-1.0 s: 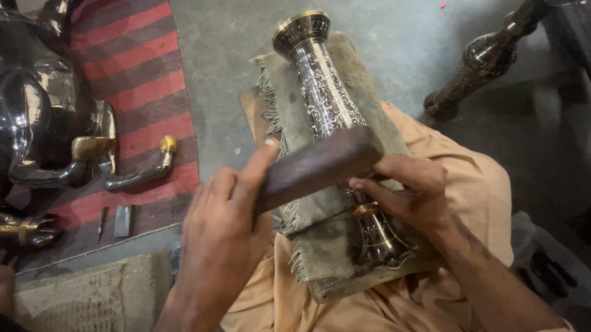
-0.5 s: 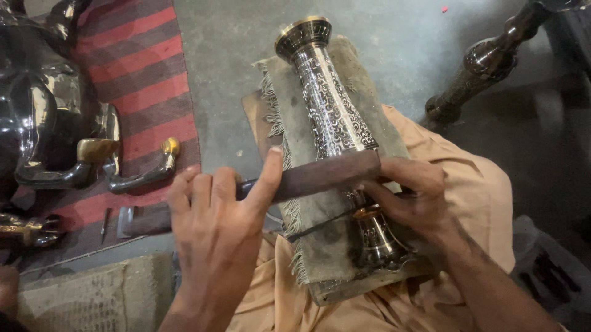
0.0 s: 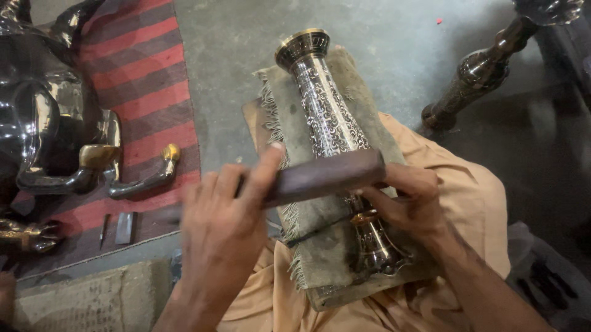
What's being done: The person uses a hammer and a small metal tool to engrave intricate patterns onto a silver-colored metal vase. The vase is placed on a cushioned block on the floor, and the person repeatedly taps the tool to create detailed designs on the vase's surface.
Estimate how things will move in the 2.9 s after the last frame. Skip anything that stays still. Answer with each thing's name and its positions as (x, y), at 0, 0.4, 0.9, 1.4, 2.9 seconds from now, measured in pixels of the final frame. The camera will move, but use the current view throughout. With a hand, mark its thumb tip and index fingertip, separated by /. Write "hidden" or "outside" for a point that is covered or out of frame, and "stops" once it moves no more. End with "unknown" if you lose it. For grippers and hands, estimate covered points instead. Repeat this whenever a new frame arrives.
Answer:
dark wooden mallet stick: (282, 186) (275, 182) (270, 163) (315, 156) (297, 162)
left hand: (252, 198)/(277, 152) (254, 191)/(277, 146) (296, 202)/(282, 167) (285, 195)/(302, 130) (278, 173)/(312, 127)
right hand: (363, 188)/(362, 176) (360, 187)/(357, 179) (374, 183)/(372, 163) (372, 186)/(373, 165) (371, 184)/(372, 172)

